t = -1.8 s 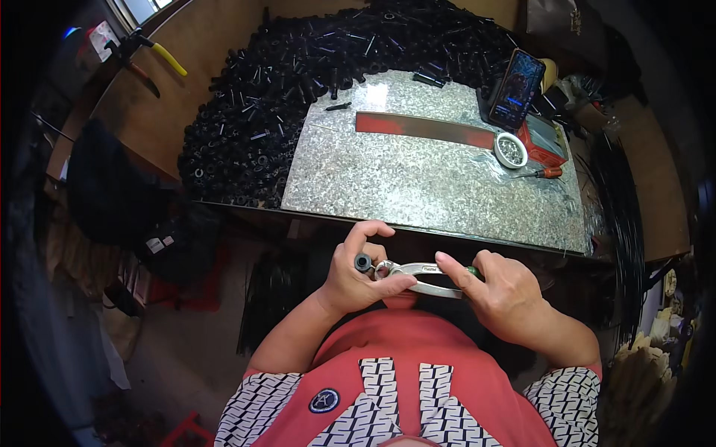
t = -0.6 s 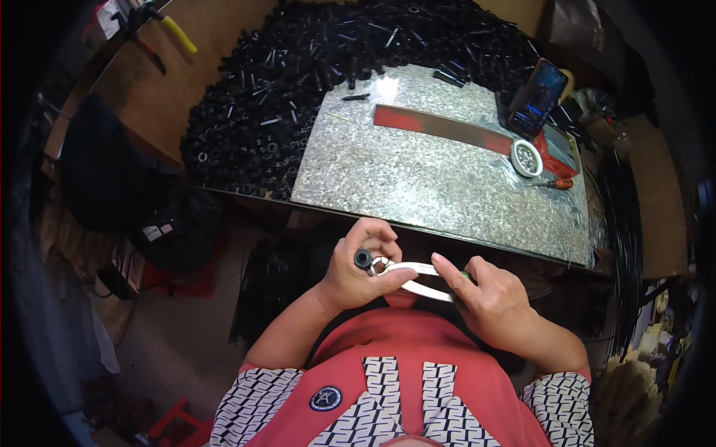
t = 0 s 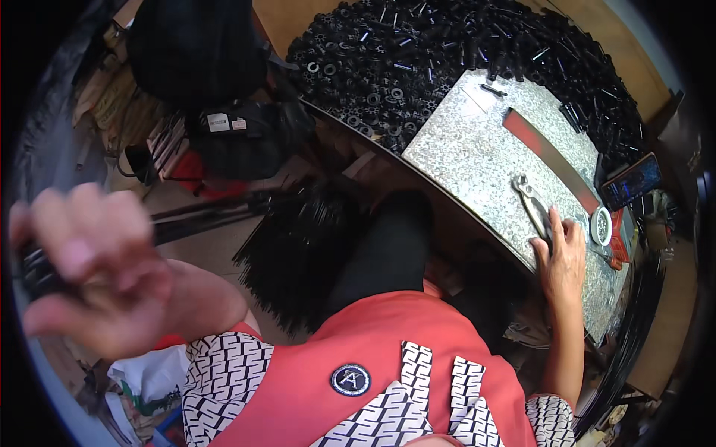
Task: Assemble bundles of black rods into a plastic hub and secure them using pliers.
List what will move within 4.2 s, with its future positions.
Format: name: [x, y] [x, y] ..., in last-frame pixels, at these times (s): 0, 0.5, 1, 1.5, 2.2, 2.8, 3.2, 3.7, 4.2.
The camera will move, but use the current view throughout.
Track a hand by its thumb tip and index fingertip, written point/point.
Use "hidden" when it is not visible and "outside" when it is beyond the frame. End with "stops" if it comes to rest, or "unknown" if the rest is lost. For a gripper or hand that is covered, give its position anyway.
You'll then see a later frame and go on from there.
green-handled pliers: [537, 212] [542, 223] [542, 223] [542, 223] [542, 223] [542, 223] [540, 221] [564, 253] [577, 263]
bundle of black rods: hidden hidden hidden hidden hidden [640, 344] [657, 337] [685, 312] [685, 235]
right hand: [539, 244]/[556, 206] [585, 289]/[607, 276] [616, 345]/[622, 345] [628, 342]/[637, 340] [637, 347]/[637, 351] [641, 347]/[641, 348] [653, 343]/[651, 346] [685, 306]/[676, 312] [682, 275]/[668, 291]

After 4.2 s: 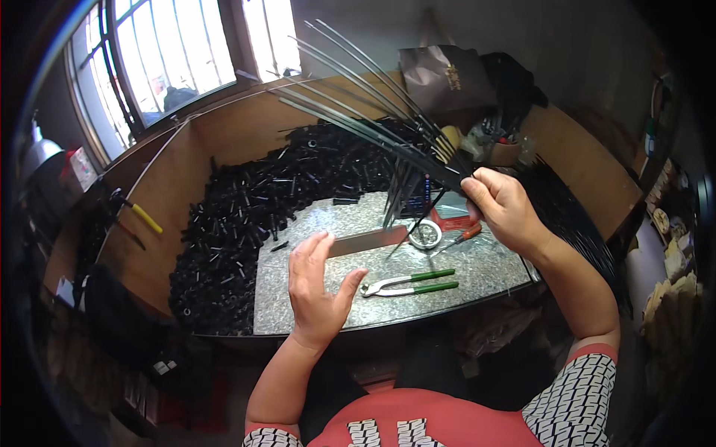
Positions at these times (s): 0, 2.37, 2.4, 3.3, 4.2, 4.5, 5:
bundle of black rods: [431, 165] [335, 242] [333, 238] [343, 301] [351, 296] [350, 297] [350, 290]
single black rod: hidden hidden hidden hidden [371, 329] [410, 315] [510, 255]
left hand: [363, 268]/[333, 238] [314, 205]/[316, 198] [317, 201]/[320, 195] [365, 346]/[361, 299] [372, 338]/[360, 294] stops
right hand: [465, 182]/[475, 205] [416, 333]/[393, 306] [415, 329]/[393, 302] [372, 334]/[369, 325] [378, 335]/[376, 327] [412, 319]/[407, 312] [513, 260]/[507, 248]

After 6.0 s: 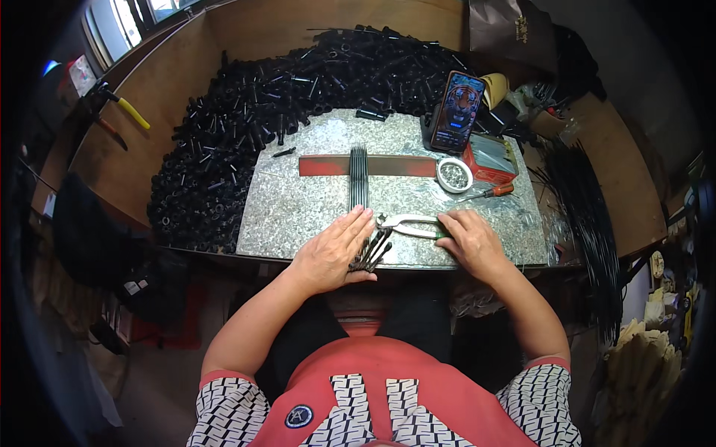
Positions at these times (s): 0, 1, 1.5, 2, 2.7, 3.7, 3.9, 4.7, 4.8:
green-handled pliers: [426, 227] [472, 211] [441, 205] stops
right hand: [443, 242]/[444, 216] [488, 217]/[491, 198] [502, 158]/[503, 156] [509, 155]/[509, 150] [407, 158]/[391, 148] [401, 156]/[388, 147] stops

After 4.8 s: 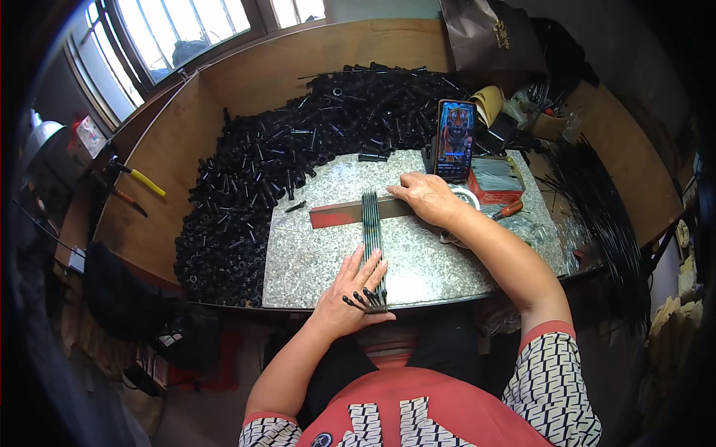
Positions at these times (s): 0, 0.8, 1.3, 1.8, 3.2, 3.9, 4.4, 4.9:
thin metal wire: hidden hidden hidden hidden [482, 150] [388, 193] [384, 193] [382, 192]
right hand: [404, 196]/[394, 190] [405, 196]/[389, 189] [402, 189]/[397, 186] [392, 194]/[390, 192] [496, 171]/[492, 168] [411, 192]/[409, 190] [407, 192]/[403, 188] [403, 188]/[395, 185]

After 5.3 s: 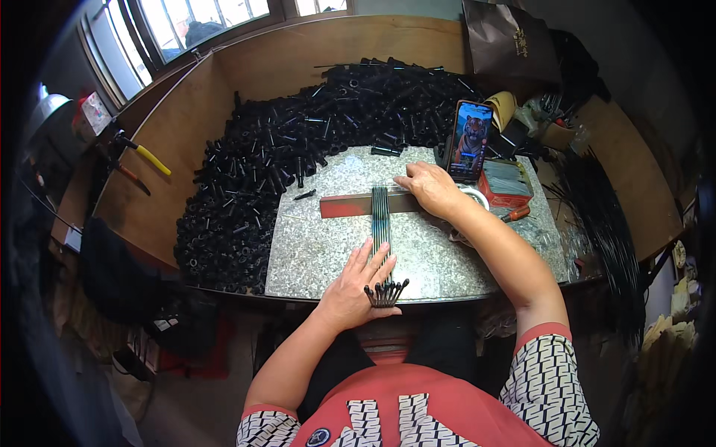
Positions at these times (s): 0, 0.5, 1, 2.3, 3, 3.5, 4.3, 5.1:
bundle of black rods: [381, 241] [382, 241] [383, 240] [381, 243] [388, 267] [395, 275] [395, 277] [391, 279]
thin metal wire: hidden hidden hidden [509, 164] [464, 231] [426, 282] [416, 294] [414, 302]
left hand: [397, 310]/[395, 258] [397, 311]/[395, 258] [399, 311]/[396, 258] [398, 311]/[393, 257] [404, 311]/[406, 253] [401, 297]/[412, 275] [399, 304]/[405, 289] [408, 306]/[409, 292]
right hand: [408, 186]/[401, 182] [408, 186]/[394, 178] [428, 183]/[413, 170] [524, 182]/[526, 179] [478, 251]/[480, 248] [462, 293]/[451, 277] [449, 305]/[433, 297] [456, 309]/[432, 297]

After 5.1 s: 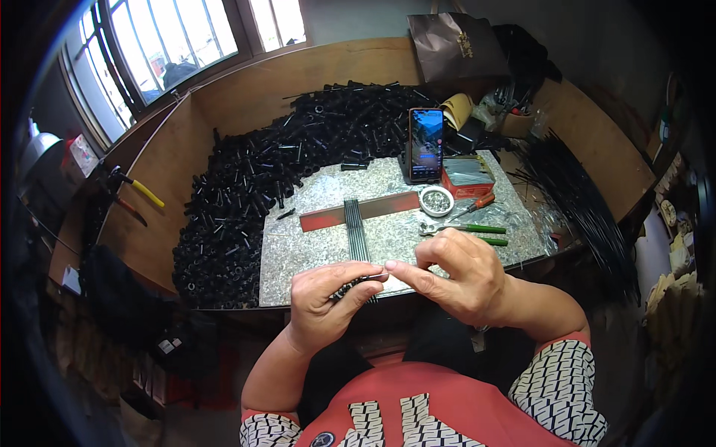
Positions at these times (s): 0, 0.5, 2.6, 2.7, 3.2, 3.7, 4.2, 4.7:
bundle of black rods: [359, 259] [354, 264] [376, 253] [399, 231] [298, 261] [349, 290] [450, 226] [382, 285]
left hand: [378, 281]/[376, 268] [383, 290]/[378, 268] [384, 296]/[376, 257] [397, 286]/[396, 253] [321, 255]/[326, 257] [317, 276]/[328, 273] [413, 343]/[424, 335] [420, 354]/[428, 345]
right hand: [421, 278]/[393, 264] [431, 265]/[405, 252] [386, 169]/[375, 154] [424, 79]/[407, 59] [414, 182]/[403, 164] [400, 278]/[369, 280] [413, 237]/[407, 249] [370, 326]/[379, 322]

